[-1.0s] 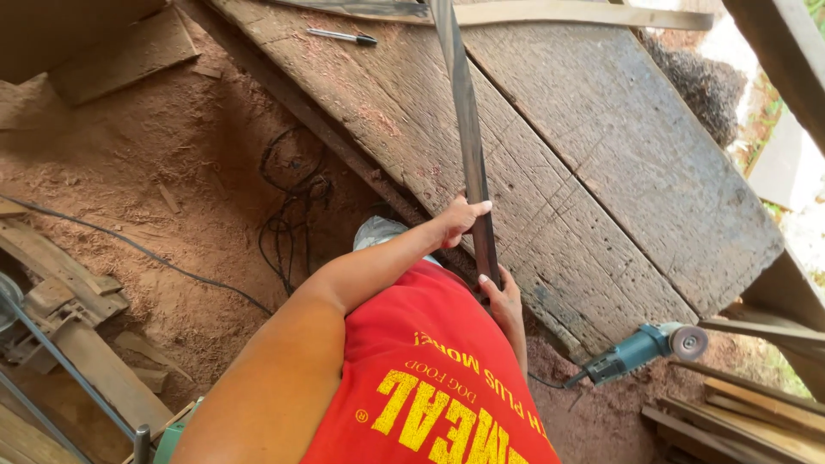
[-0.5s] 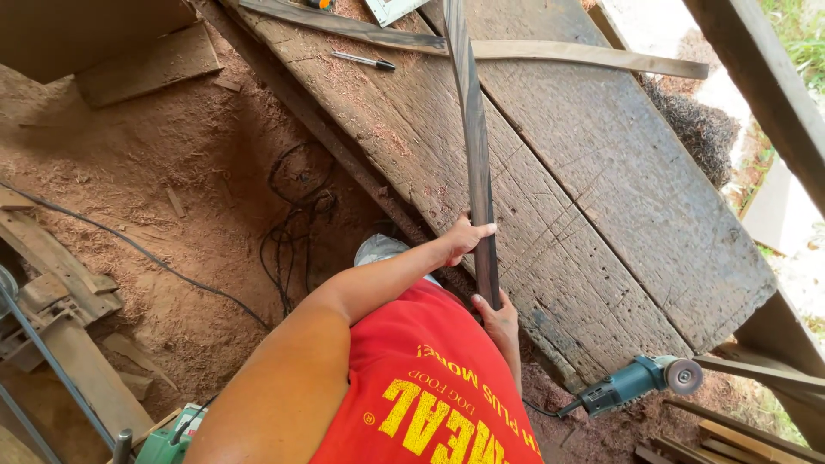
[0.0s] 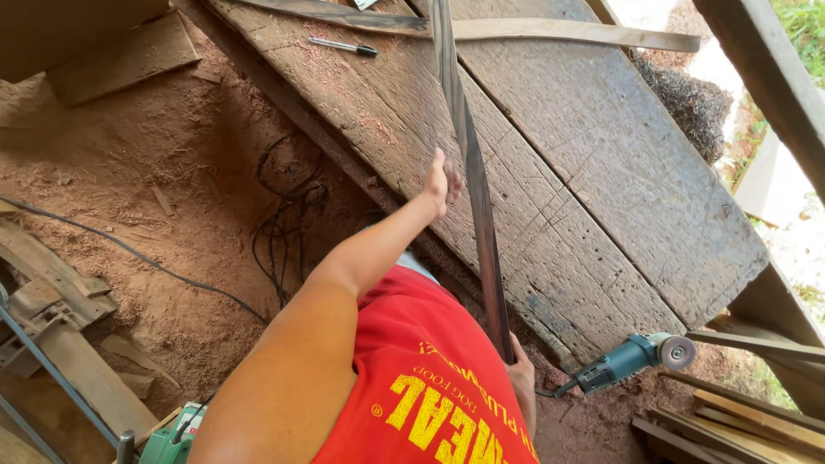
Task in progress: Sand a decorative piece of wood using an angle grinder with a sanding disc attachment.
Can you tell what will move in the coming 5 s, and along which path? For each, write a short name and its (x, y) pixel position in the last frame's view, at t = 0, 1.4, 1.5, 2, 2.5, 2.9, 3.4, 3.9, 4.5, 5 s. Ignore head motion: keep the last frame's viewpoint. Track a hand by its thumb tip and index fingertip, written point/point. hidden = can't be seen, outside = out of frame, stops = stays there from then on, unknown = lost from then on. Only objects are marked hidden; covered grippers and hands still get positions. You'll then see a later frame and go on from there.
long dark curved wood piece: (468, 144) (595, 95) (673, 74) (591, 231) (428, 109) (383, 39) (385, 70) (397, 88) (412, 99) (412, 99)
teal angle grinder with sanding disc: (632, 358) (632, 358) (632, 358) (632, 358) (632, 358) (632, 358) (632, 358) (632, 358) (633, 383) (670, 383)
left hand: (439, 147)/(453, 175) (635, 131)/(625, 118) (737, 102)/(728, 82) (605, 256)/(613, 240) (444, 169)/(448, 161) (387, 84)/(401, 68) (411, 167)/(448, 130) (444, 187)/(472, 165) (425, 223)/(424, 216) (482, 288)/(493, 259)
right hand: (488, 353)/(510, 333) (481, 336)/(501, 334) (488, 315)/(513, 310) unknown

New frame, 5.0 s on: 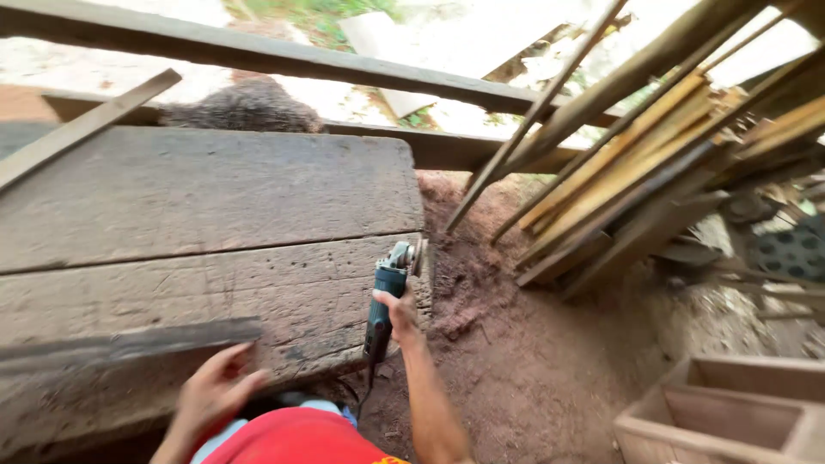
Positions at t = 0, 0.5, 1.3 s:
teal angle grinder with sanding disc: (389, 290) (369, 292) (233, 362)
left hand: (264, 378)/(249, 347) (346, 347)/(332, 329) (303, 412)/(328, 388)
right hand: (374, 294)/(381, 278) (330, 322)/(356, 283) (374, 320)/(357, 285)

